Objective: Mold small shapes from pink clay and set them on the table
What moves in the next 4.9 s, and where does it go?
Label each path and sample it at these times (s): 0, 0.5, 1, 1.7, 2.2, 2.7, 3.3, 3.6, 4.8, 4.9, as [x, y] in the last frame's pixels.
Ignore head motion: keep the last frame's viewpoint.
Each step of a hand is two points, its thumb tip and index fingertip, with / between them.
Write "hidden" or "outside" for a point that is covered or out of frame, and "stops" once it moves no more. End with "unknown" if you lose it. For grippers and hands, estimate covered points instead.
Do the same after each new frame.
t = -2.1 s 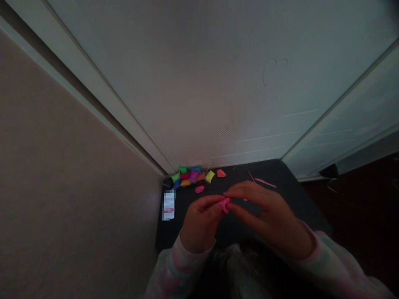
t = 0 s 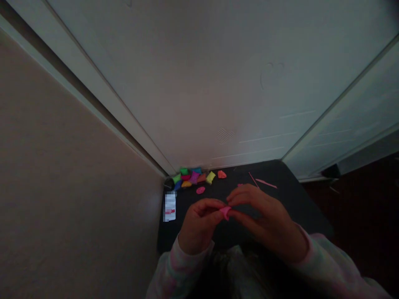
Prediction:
small pink clay cone: [225, 213] [226, 215] [225, 221] [224, 213] [225, 215] [220, 199] [226, 213] [227, 218] [226, 204] [225, 204]
left hand: [226, 215]/[221, 207] [227, 217]/[221, 209] [226, 221]/[225, 216] [225, 214]/[221, 208] [224, 216]/[219, 210] [214, 207]/[218, 199] [223, 213]/[225, 209] [227, 218]/[228, 216] [226, 209]/[223, 210] [226, 210]/[222, 210]
right hand: [229, 212]/[227, 209] [231, 212]/[225, 214] [234, 219]/[225, 223] [229, 213]/[226, 211] [227, 214]/[222, 206] [227, 204]/[218, 199] [225, 214]/[221, 210] [229, 219]/[227, 215] [227, 204]/[220, 199] [226, 203]/[220, 197]

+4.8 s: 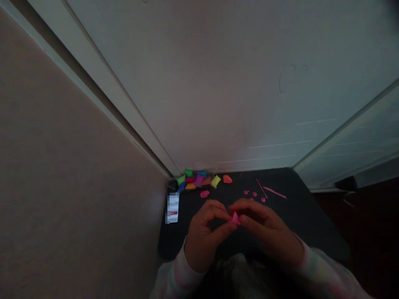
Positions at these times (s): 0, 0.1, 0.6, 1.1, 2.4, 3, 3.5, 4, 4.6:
small pink clay cone: [236, 218] [235, 218] [240, 225] [228, 218] [234, 223] [236, 234] [232, 225] [230, 218] [230, 218]
left hand: [236, 225]/[233, 225] [236, 225]/[231, 225] [243, 237]/[240, 229] [232, 223]/[228, 225] [230, 229]/[236, 224] [222, 228]/[231, 225] [228, 230]/[230, 224] [225, 224]/[231, 219] [223, 224]/[228, 216]
right hand: [237, 218]/[229, 212] [236, 218]/[229, 210] [240, 219]/[238, 223] [242, 220]/[238, 212] [238, 229]/[236, 218] [237, 238]/[237, 236] [232, 238]/[231, 229] [235, 230]/[231, 226] [234, 225]/[232, 224]

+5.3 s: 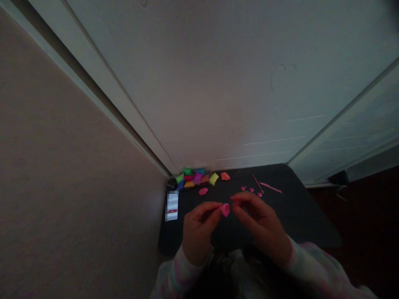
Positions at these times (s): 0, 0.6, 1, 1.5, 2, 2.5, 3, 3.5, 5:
left hand: [222, 210]/[224, 206] [222, 209]/[226, 204] [221, 210]/[226, 208] [223, 211]/[229, 209] [223, 215]/[226, 207] [221, 212]/[224, 206] [224, 214]/[228, 211] [224, 214]/[227, 211] [223, 211]/[226, 215]
right hand: [233, 209]/[228, 204] [227, 204]/[228, 211] [231, 206]/[229, 209] [229, 213]/[225, 214] [228, 214]/[225, 212] [227, 216]/[221, 212] [228, 210]/[223, 206] [227, 212]/[225, 215] [227, 214]/[224, 215]

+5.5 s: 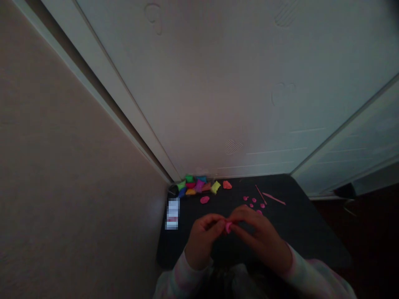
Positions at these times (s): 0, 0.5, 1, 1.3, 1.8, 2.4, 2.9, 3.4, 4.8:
small pink clay cone: [228, 227] [227, 226] [227, 218] [227, 218] [220, 212] [224, 211] [220, 217] [221, 216] [217, 215]
left hand: [226, 221]/[227, 223] [225, 221]/[225, 222] [230, 219]/[229, 217] [228, 221]/[227, 214] [219, 220]/[221, 213] [220, 216]/[221, 212] [217, 220]/[217, 224] [219, 220]/[218, 224] [217, 220]/[217, 221]
right hand: [230, 226]/[228, 229] [229, 225]/[226, 226] [233, 221]/[230, 222] [232, 218]/[230, 221] [229, 218]/[222, 213] [228, 217]/[226, 217] [224, 220]/[224, 223] stops

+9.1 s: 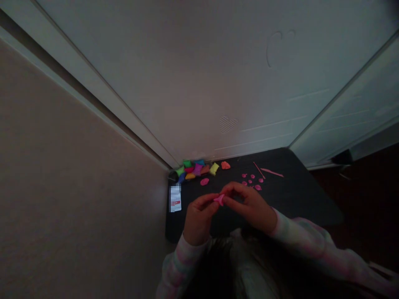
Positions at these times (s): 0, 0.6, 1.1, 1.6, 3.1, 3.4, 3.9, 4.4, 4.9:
right hand: [221, 198]/[220, 198] [221, 200]/[222, 200] [222, 198]/[223, 198] [224, 195]/[227, 195] [225, 195]/[224, 191] [222, 200]/[222, 200] [223, 199]/[224, 199] [224, 198]/[223, 198] [223, 201]/[220, 197]

